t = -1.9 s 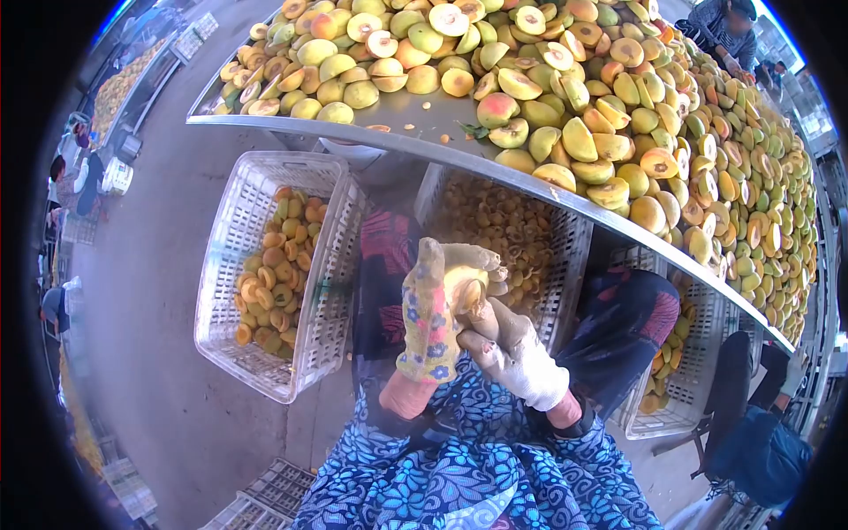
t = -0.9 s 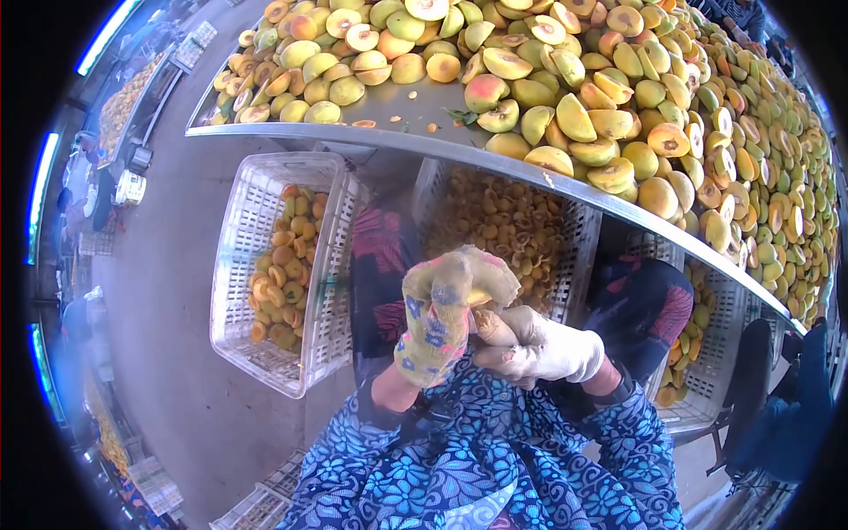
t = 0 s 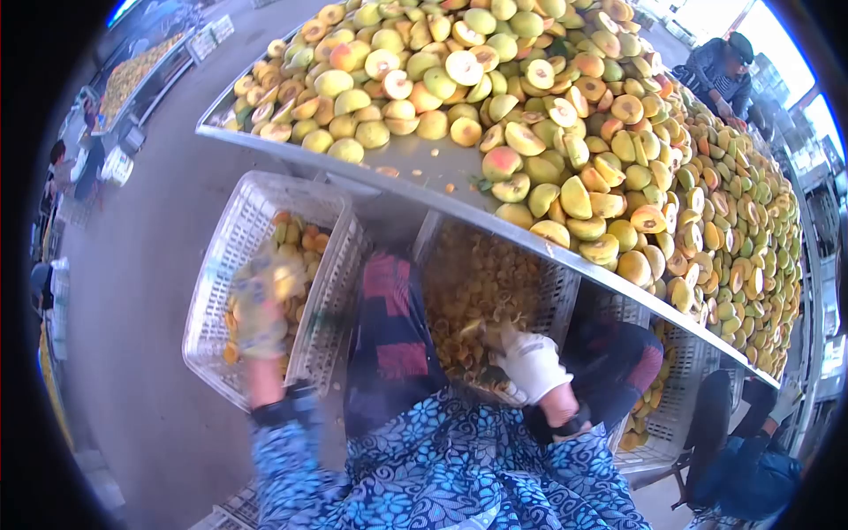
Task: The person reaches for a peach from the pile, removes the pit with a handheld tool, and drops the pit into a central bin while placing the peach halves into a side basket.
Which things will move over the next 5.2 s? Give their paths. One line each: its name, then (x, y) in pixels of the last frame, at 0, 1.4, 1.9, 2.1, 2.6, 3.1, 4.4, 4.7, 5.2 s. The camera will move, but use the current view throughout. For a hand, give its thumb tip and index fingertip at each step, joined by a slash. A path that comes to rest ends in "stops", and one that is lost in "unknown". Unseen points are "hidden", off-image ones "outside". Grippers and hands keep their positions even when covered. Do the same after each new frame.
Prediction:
metal loop pitting tool with wooden handle: (492, 339) (511, 337) (533, 309) (519, 330) (504, 342) (509, 329) (493, 293) (517, 296) (476, 378)
red-blushed peach half: (501, 163) (461, 301) (500, 329) (468, 329) (460, 351) (462, 363) (457, 370) (446, 360) (458, 355)
left hand: (279, 282)/(271, 247) (419, 256)/(475, 253) (529, 360)/(515, 291) (474, 337)/(470, 279) (455, 333)/(449, 304) (454, 370)/(450, 316) (443, 335)/(456, 342) (421, 335)/(446, 335) (436, 334)/(464, 328)
right hand: (497, 356)/(512, 345) (491, 371)/(501, 354) (530, 330)/(500, 328) (506, 357)/(516, 336) (510, 366)/(518, 338) (507, 353)/(517, 331) (497, 320)/(507, 310) (510, 318)/(525, 309) (464, 401)/(480, 384)

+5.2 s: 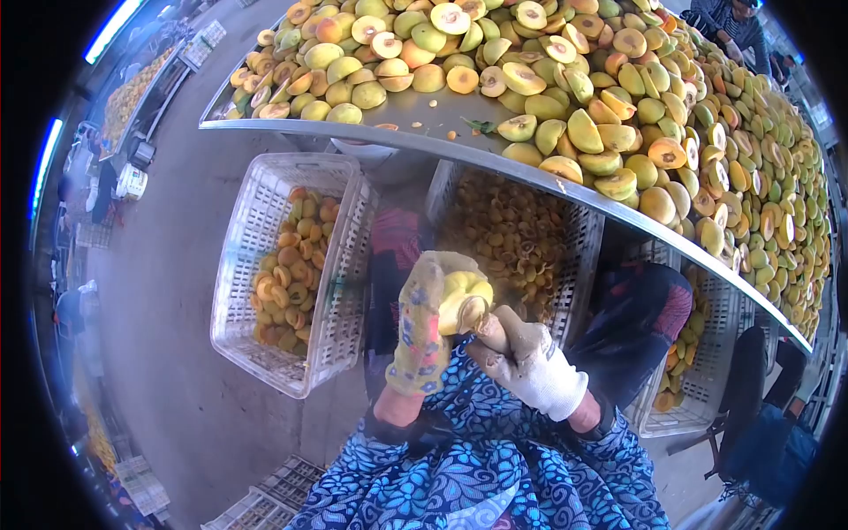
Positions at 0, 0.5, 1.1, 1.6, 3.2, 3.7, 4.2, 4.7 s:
metal loop pitting tool with wooden handle: (486, 326) (493, 322) (494, 319) (521, 301) (518, 292) (497, 275) (569, 239) (534, 244)
red-blushed peach half: (464, 301) (480, 299) (491, 293) (530, 266) (297, 260) hidden hidden hidden
yellow-green peach half: (517, 127) (517, 127) (517, 127) (517, 127) (517, 127) (517, 127) (539, 182) (515, 275)
left hand: (433, 276)/(468, 270) (470, 277)/(478, 269) (479, 281)/(493, 269) (531, 235)/(538, 245) (294, 247)/(288, 224) (485, 146)/(482, 106) (542, 198)/(553, 167) (504, 277)/(515, 260)
right hand: (473, 352)/(491, 333) (485, 344)/(482, 324) (491, 349)/(484, 333) (513, 324)/(493, 328) (506, 300)/(516, 280) (498, 300)/(514, 288) (562, 252)/(530, 260) (534, 266)/(505, 257)

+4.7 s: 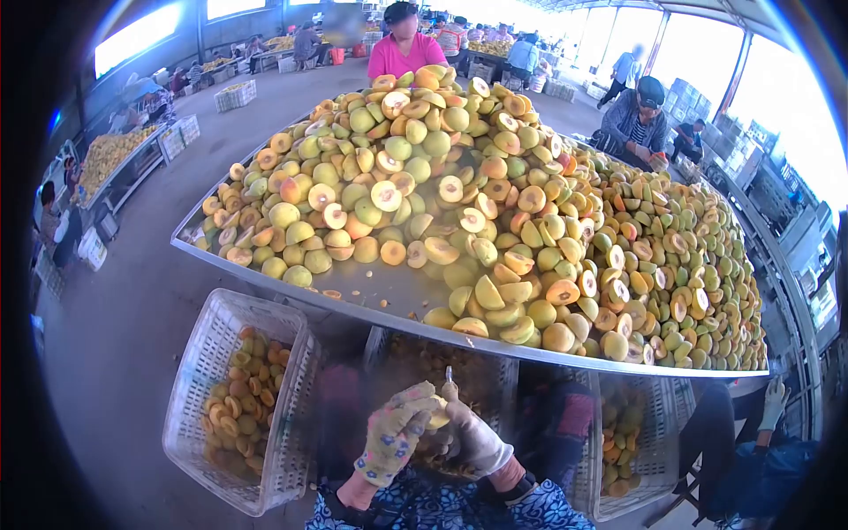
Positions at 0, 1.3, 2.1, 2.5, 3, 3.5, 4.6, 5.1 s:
metal loop pitting tool with wooden handle: (449, 388) (467, 381) (428, 422) (428, 432) (424, 433) (435, 431) (428, 419) (454, 419)
yellow-green peach half: (436, 412) (413, 404) (418, 407) (415, 418) (413, 416) (434, 408) hidden hidden
left hand: (427, 414)/(434, 402) (389, 368)/(423, 378) (408, 385)/(417, 387) (423, 386)/(430, 405) (411, 389)/(431, 400) (431, 375)/(444, 402) (233, 341)/(232, 321) (456, 397)/(454, 392)
right hand: (450, 404)/(428, 400) (450, 406)/(455, 397) (421, 440)/(421, 431) (423, 447)/(417, 441) (419, 451)/(420, 460) (436, 451)/(441, 462) (428, 433)/(442, 424) (447, 430)/(455, 421)

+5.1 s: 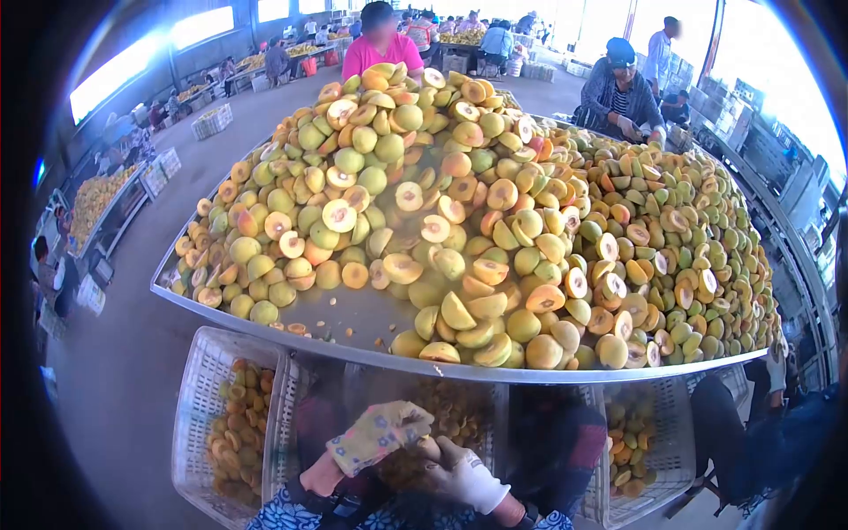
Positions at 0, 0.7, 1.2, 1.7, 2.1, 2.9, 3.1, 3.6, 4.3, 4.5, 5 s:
metal loop pitting tool with wooden handle: (432, 452) (423, 459) (421, 443) (412, 430) (438, 428) (426, 445) (432, 427) (401, 453) (395, 462) (397, 462) (406, 461)
golden peach half: (456, 311) (462, 320) (354, 428) (385, 455) (406, 453) (389, 448) (394, 460) (357, 448) (373, 451) (380, 448) (401, 442)
left hand: (427, 433)/(425, 426) (466, 330)/(463, 300) (340, 435)/(350, 397) (363, 439)/(387, 424) (402, 448)/(406, 427) (400, 452)/(382, 427) (407, 463)/(388, 439) (355, 444)/(358, 429) (363, 446)/(374, 426) (372, 444)/(379, 429) (399, 433)/(407, 431)
right hand: (424, 465)/(433, 452) (434, 478)/(440, 465) (416, 463)/(418, 455) (403, 457)/(401, 440) (427, 444)/(424, 431) (429, 468)/(430, 443) (441, 446)/(443, 430) (394, 473)/(403, 461) (385, 480)/(394, 471) (389, 482)/(390, 471) (400, 479)/(403, 489)

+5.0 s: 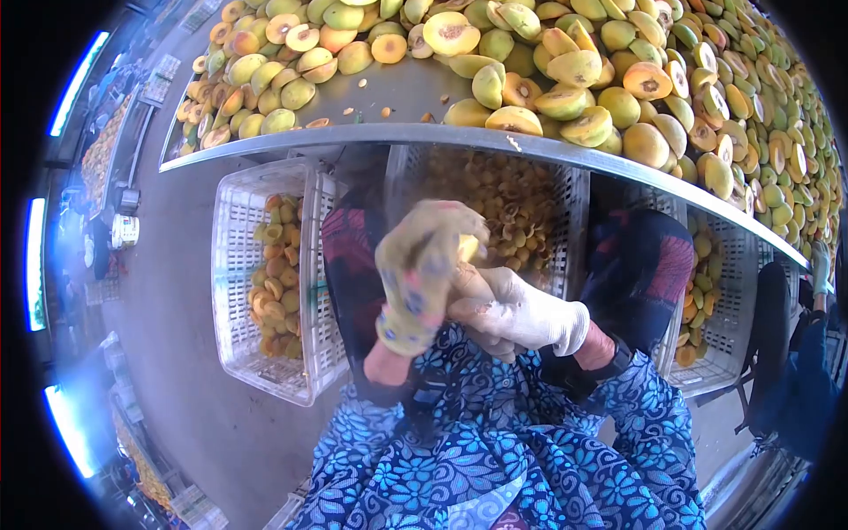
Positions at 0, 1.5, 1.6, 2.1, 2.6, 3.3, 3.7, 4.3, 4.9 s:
metal loop pitting tool with wooden handle: (468, 281) (488, 239) (482, 240) (465, 270) (483, 262) (500, 225) (510, 229) (474, 265) (465, 292)
golden peach half: (464, 248) (373, 249) (295, 277) (276, 313) (261, 343) stops
green-skinned peach half: (488, 86) (488, 86) (488, 86) (488, 86) (420, 116) (458, 267) (435, 270) (424, 250) (444, 271)
left hand: (461, 234)/(472, 231) (278, 256)/(319, 230) (251, 279)/(246, 257) (365, 112)/(395, 70) (409, 121)/(409, 79) (447, 247)/(467, 230) (379, 220)/(441, 228) (365, 219)/(425, 202) (419, 232)/(456, 241)
right hand: (459, 312)/(462, 326) (482, 264)/(493, 251) (472, 270)/(483, 256) (467, 294)/(485, 279) (472, 295)/(476, 278) (475, 262)/(467, 254) (482, 268)/(485, 241) (461, 289)/(472, 275) (458, 322)/(455, 298)

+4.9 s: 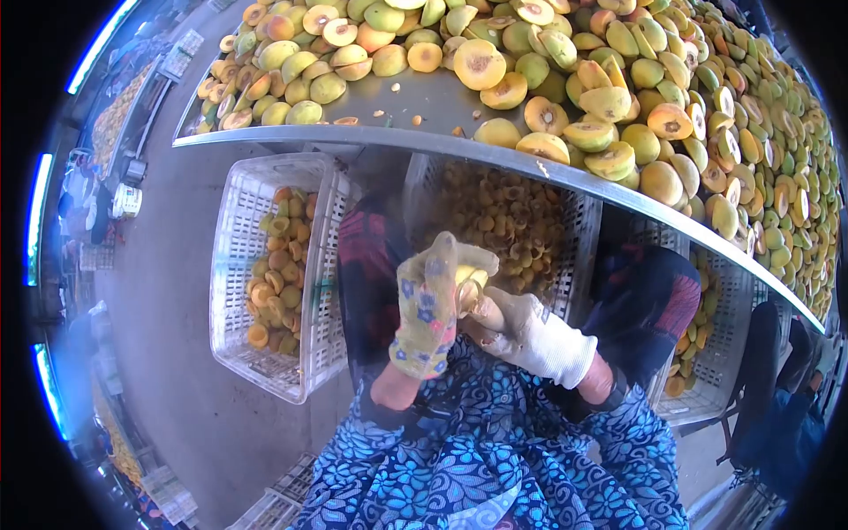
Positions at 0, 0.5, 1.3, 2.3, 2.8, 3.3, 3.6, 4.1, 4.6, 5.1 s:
metal loop pitting tool with wooden handle: (482, 307) (472, 297) (480, 298) (487, 287) (486, 299) (460, 308) (454, 298) (440, 294) (506, 279) (475, 300)
green-skinned peach half: (468, 285) (465, 271) (469, 272) (486, 254) (482, 268) (461, 268) (451, 269) (437, 267) (270, 276) hidden
left hand: (452, 245)/(482, 257) (462, 226)/(476, 257) (450, 245)/(481, 254) (506, 203)/(504, 257) (468, 220)/(489, 248) (478, 246)/(472, 276) (439, 227)/(467, 265) (393, 208)/(457, 253) (272, 269)/(263, 253) (441, 274)/(459, 241)
right hand: (473, 336)/(471, 312) (473, 328)/(463, 298) (466, 322)/(454, 304) (476, 317)/(497, 343) (475, 327)/(491, 342) (445, 335)/(462, 343) (445, 326)/(464, 340) (446, 324)/(459, 344) (489, 300)/(498, 269) (467, 322)/(462, 314)

